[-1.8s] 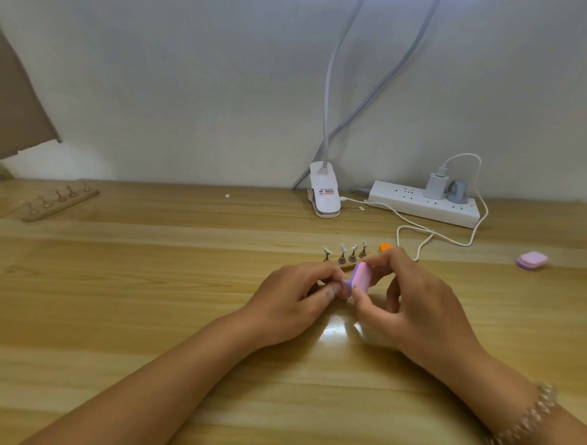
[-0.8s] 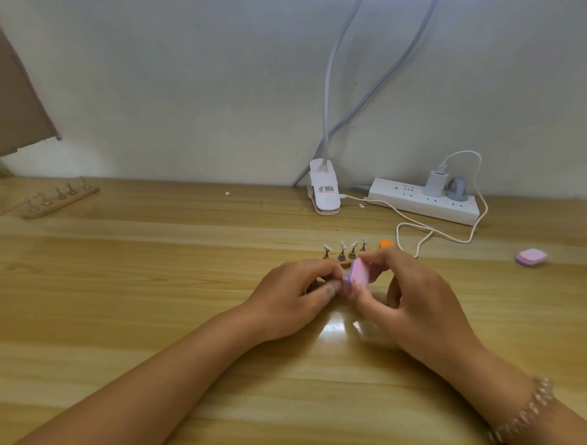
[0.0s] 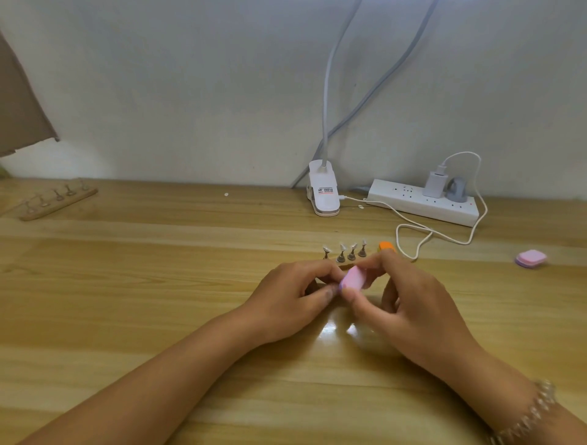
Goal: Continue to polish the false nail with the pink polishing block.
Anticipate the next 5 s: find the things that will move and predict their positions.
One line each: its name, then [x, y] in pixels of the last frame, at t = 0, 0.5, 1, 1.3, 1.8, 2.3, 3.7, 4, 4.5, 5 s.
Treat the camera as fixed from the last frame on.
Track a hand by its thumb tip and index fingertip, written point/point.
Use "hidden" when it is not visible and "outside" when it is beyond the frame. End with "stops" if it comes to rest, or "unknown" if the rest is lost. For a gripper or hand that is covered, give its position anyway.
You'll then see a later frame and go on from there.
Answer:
pink and purple polishing block: [353, 279] [351, 286] [345, 293] [351, 286] [349, 290] [346, 299] [353, 287] [367, 275] [345, 295] [372, 270]
right hand: [345, 296]/[356, 278] [343, 302]/[353, 283] [341, 309]/[347, 285] [342, 301]/[354, 282] [340, 308]/[354, 287] [340, 316]/[355, 292] [347, 302]/[359, 287] [356, 285]/[370, 275] [342, 312]/[352, 292] [363, 278]/[374, 266]

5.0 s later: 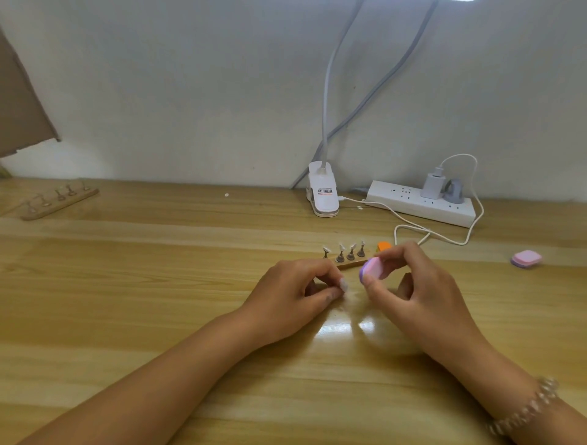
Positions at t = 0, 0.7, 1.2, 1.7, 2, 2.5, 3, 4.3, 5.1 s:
pink and purple polishing block: [371, 270] [343, 293] [344, 291] [357, 285] [355, 290] [372, 266] [348, 294] [360, 275] [351, 281]
false nail on small metal holder: [343, 285] hidden hidden [344, 291] [340, 295] [350, 291] [336, 295] [344, 280] [338, 281]
left hand: [337, 293]/[343, 292] [326, 290]/[344, 288] [330, 292]/[344, 290] [335, 291]/[350, 289] [336, 294]/[350, 292] [342, 293]/[351, 292] [334, 293]/[349, 290] [332, 282]/[345, 292] [331, 282]/[343, 286]
right hand: [362, 277]/[373, 266] [340, 308]/[343, 285] [341, 307]/[346, 286] [347, 303]/[360, 283] [345, 311]/[360, 287] [362, 279]/[376, 263] [341, 310]/[354, 292] [349, 296]/[364, 270] [345, 304]/[353, 277]

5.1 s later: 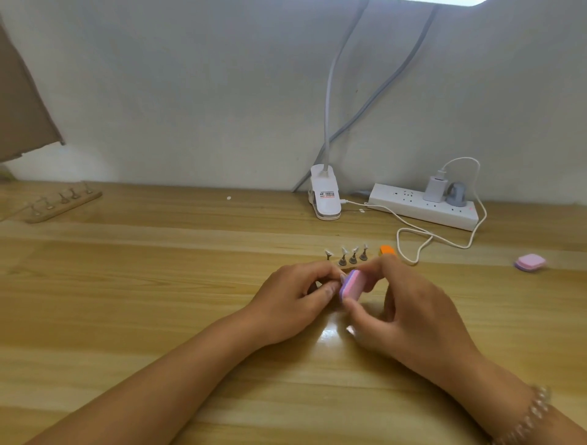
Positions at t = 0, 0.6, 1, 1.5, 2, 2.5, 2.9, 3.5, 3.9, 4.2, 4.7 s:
pink and purple polishing block: [353, 284] [363, 280] [358, 281] [358, 282] [351, 290] [347, 296] [358, 279] [357, 277] [347, 299] [349, 291] [374, 268]
left hand: [333, 285]/[346, 290] [333, 285]/[348, 290] [334, 286]/[344, 294] [340, 287]/[353, 294] [340, 291]/[356, 297] [338, 289]/[352, 296] [338, 290]/[351, 299] [336, 284]/[342, 285] [336, 287]/[346, 288] [336, 288]/[350, 287] [340, 284]/[348, 283]
right hand: [347, 308]/[355, 281] [354, 299]/[369, 277] [349, 301]/[362, 277] [346, 303]/[360, 277] [346, 305]/[350, 280] [344, 313]/[348, 286] [350, 296]/[357, 270] [352, 299]/[357, 267] [344, 320]/[349, 285] [343, 315]/[350, 279] [364, 286]/[378, 258]

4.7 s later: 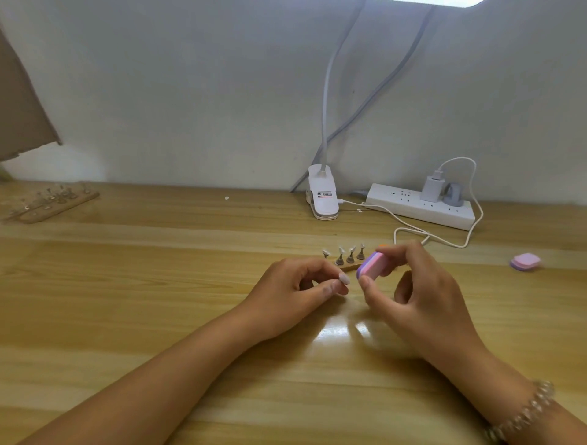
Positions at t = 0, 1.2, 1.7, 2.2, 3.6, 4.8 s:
pink and purple polishing block: [371, 267] [371, 269] [353, 278] [344, 287] [365, 270] [345, 292]
left hand: [337, 283]/[345, 282] [337, 281]/[340, 279] [332, 281]/[340, 281] [331, 284]/[341, 284] [340, 296]/[342, 293] [337, 300]/[339, 294]
right hand: [361, 285]/[375, 257] [363, 281]/[372, 261] [347, 297]/[349, 264] [344, 309]/[342, 275] [357, 280]/[364, 268] [339, 303]/[349, 287]

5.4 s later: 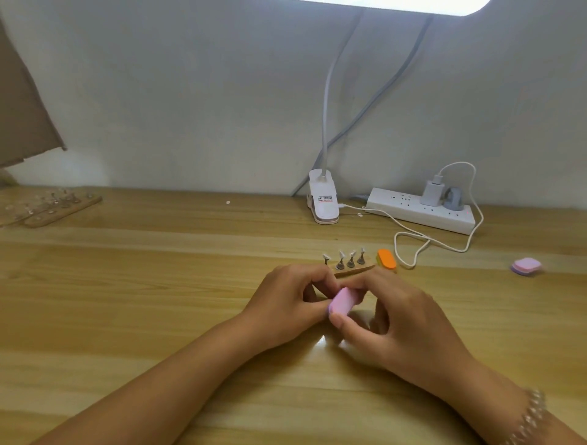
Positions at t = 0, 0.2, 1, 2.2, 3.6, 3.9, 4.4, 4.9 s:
pink and purple polishing block: [344, 301] [362, 283] [357, 286] [357, 279] [371, 270] [356, 280] [359, 280] [354, 285]
false nail on small metal holder: hidden [348, 300] [342, 297] [341, 287] [344, 286] [341, 286] [342, 285] [339, 292]
left hand: [341, 305]/[341, 300] [342, 306]/[347, 300] [338, 302]/[346, 294] [332, 293]/[348, 290] [341, 291]/[347, 291] [333, 292]/[348, 290] [332, 290]/[345, 291] [339, 295]/[352, 297]
right hand: [337, 313]/[346, 295] [352, 296]/[363, 280] [347, 300]/[358, 287] [348, 300]/[362, 282] [361, 281]/[377, 268] [350, 301]/[358, 277] [349, 304]/[365, 281] [345, 302]/[359, 285]

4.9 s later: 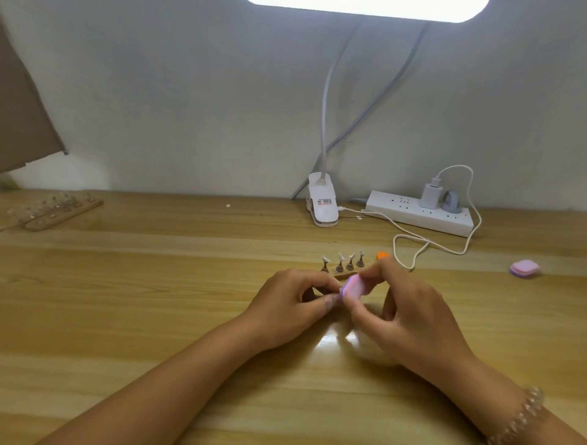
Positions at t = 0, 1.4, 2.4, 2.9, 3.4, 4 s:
pink and purple polishing block: [353, 288] [345, 296] [352, 293] [347, 292] [346, 302] [346, 298]
right hand: [344, 305]/[358, 288] [342, 318]/[351, 293] [340, 309]/[363, 293] [341, 311]/[355, 291] [337, 319]/[359, 298] [339, 314]/[355, 295]

